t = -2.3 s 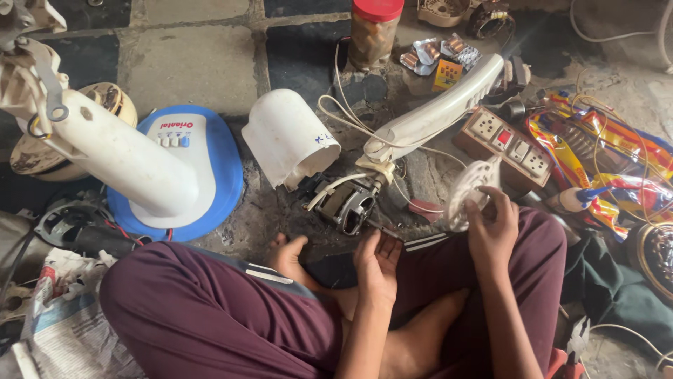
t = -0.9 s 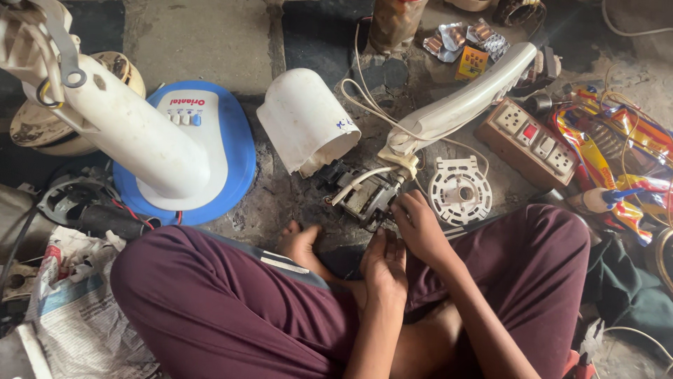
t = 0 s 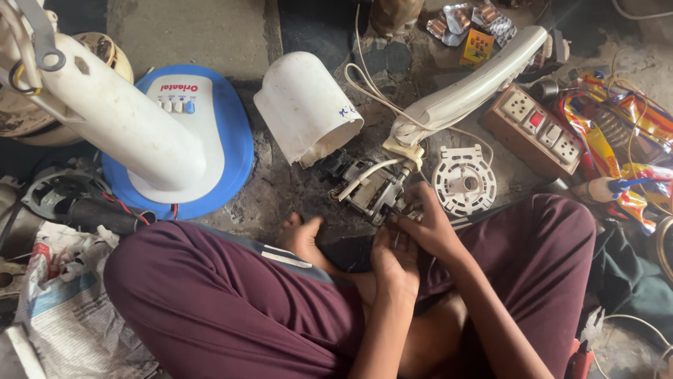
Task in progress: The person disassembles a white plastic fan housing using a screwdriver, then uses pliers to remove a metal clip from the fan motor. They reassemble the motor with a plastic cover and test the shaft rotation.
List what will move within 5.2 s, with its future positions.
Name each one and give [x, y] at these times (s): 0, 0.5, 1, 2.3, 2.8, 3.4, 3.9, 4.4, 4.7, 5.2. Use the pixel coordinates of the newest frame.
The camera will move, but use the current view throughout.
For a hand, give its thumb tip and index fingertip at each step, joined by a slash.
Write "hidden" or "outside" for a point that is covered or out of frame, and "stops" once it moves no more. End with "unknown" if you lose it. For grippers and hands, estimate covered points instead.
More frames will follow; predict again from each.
right hand: [398, 213]/[405, 201] [424, 194]/[418, 196] [403, 191]/[402, 197] [405, 195]/[402, 193] [402, 195]/[401, 197] [405, 192]/[400, 194] [401, 195]/[403, 195] [405, 191]/[405, 190] [404, 200]/[410, 188] [416, 193]/[411, 190]

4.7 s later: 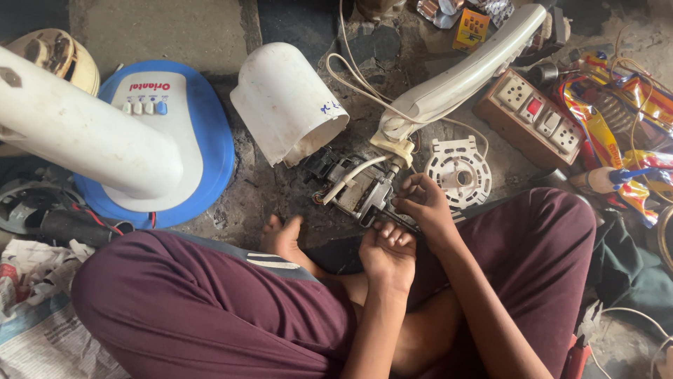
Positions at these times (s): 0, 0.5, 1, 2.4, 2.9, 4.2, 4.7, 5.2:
round white slotted plastic motor cover: [459, 174] [459, 174] [459, 174] [459, 174] [464, 179] [436, 226] [436, 229] [421, 221]
fan motor with white plastic arm: [395, 126] [395, 126] [395, 126] [395, 126] [403, 132] [429, 152] [430, 150] [424, 144]
left hand: [375, 221]/[378, 224] [375, 220]/[378, 228] [375, 226]/[380, 227] [422, 265]/[417, 225] [361, 234]/[397, 191] [435, 263]/[429, 193] [425, 261]/[430, 193] [414, 262]/[422, 179]
right hand: [398, 200]/[404, 188] [410, 193]/[405, 189] [409, 189]/[404, 187] [471, 213]/[463, 214] [478, 198]/[494, 183] [447, 244]/[455, 222] [448, 247]/[458, 223] [436, 237]/[448, 215]

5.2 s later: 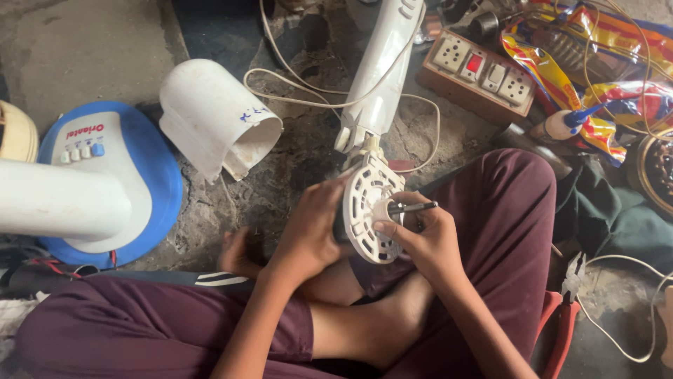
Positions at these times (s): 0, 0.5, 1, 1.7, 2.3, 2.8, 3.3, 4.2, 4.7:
round white slotted plastic motor cover: [374, 211] [340, 206] [338, 227] [336, 220] [329, 207] [321, 218] [309, 214] [303, 194] [303, 198]
fan motor with white plastic arm: [363, 135] [354, 143] [357, 155] [355, 157] [353, 155] [355, 164] [349, 167] [349, 157] [349, 160]
left hand: [364, 255]/[350, 174] [338, 251]/[327, 181] [331, 259]/[311, 187] [330, 255]/[299, 193] [333, 250]/[277, 214] [338, 251]/[282, 219] [327, 242]/[273, 216] [319, 236]/[263, 212] [321, 241]/[265, 214]
right hand: [379, 227]/[391, 202] [340, 215]/[358, 193] [338, 234]/[358, 202] [342, 234]/[362, 207] [326, 224]/[345, 198] [320, 226]/[340, 200] [310, 226]/[327, 191] [390, 177]/[378, 192] [365, 187]/[359, 207]

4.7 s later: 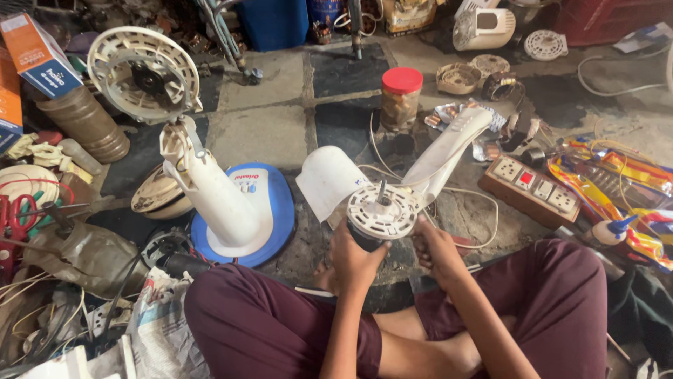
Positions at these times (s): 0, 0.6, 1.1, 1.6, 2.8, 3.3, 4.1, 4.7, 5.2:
right hand: [425, 222]/[419, 238] [431, 234]/[414, 228] [427, 235]/[408, 228] [464, 219]/[436, 217] [444, 242]/[439, 242] [441, 240]/[444, 238] [414, 214]/[413, 225] stops

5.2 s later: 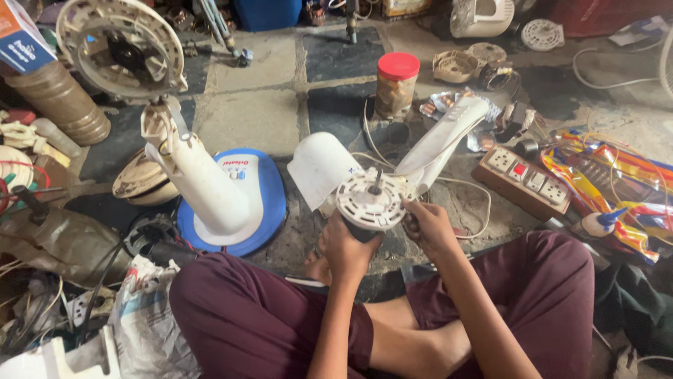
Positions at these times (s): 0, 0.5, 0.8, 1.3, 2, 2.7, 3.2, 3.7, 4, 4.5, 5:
fan motor with white plastic arm: [410, 175] [414, 172] [414, 168] [421, 159] [425, 160] [423, 160] [416, 175] stops
right hand: [409, 202]/[407, 211] [418, 192]/[422, 207] [390, 168]/[398, 183] [378, 175]/[384, 177] [378, 175]/[385, 178] [389, 160]/[398, 175] [407, 201]/[409, 217] [411, 199]/[412, 216] [405, 197]/[403, 215] [407, 200]/[407, 218] [408, 206]/[408, 223]

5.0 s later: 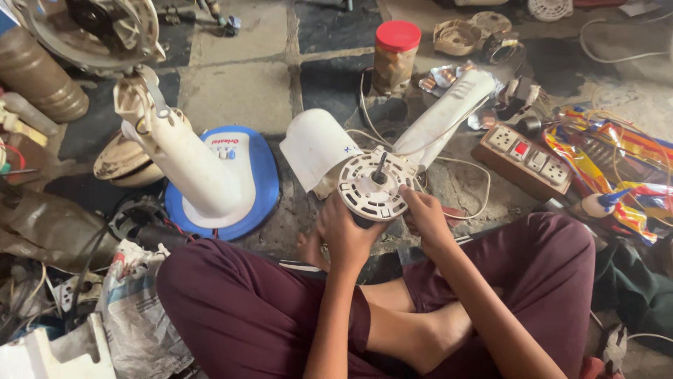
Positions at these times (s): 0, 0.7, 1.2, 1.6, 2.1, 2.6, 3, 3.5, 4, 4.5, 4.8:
fan motor with white plastic arm: [411, 154] [399, 136] [399, 134] [398, 132] [398, 132] [399, 135] [406, 141] [418, 150] stops
left hand: [390, 217]/[346, 184] [366, 201]/[354, 184] [374, 202]/[358, 187] [376, 200]/[360, 186] [376, 203]/[355, 186] [365, 201]/[349, 183] [352, 205]/[341, 188] [372, 171]/[367, 162] [367, 157]/[376, 143] [375, 154]/[384, 148] [383, 155]/[377, 149]
right hand: [404, 188]/[404, 206] [403, 187]/[392, 198] [412, 194]/[400, 201] [411, 191]/[400, 197] [401, 190]/[393, 195] [398, 181]/[391, 195] [400, 184]/[397, 200] [397, 181]/[392, 197] stops

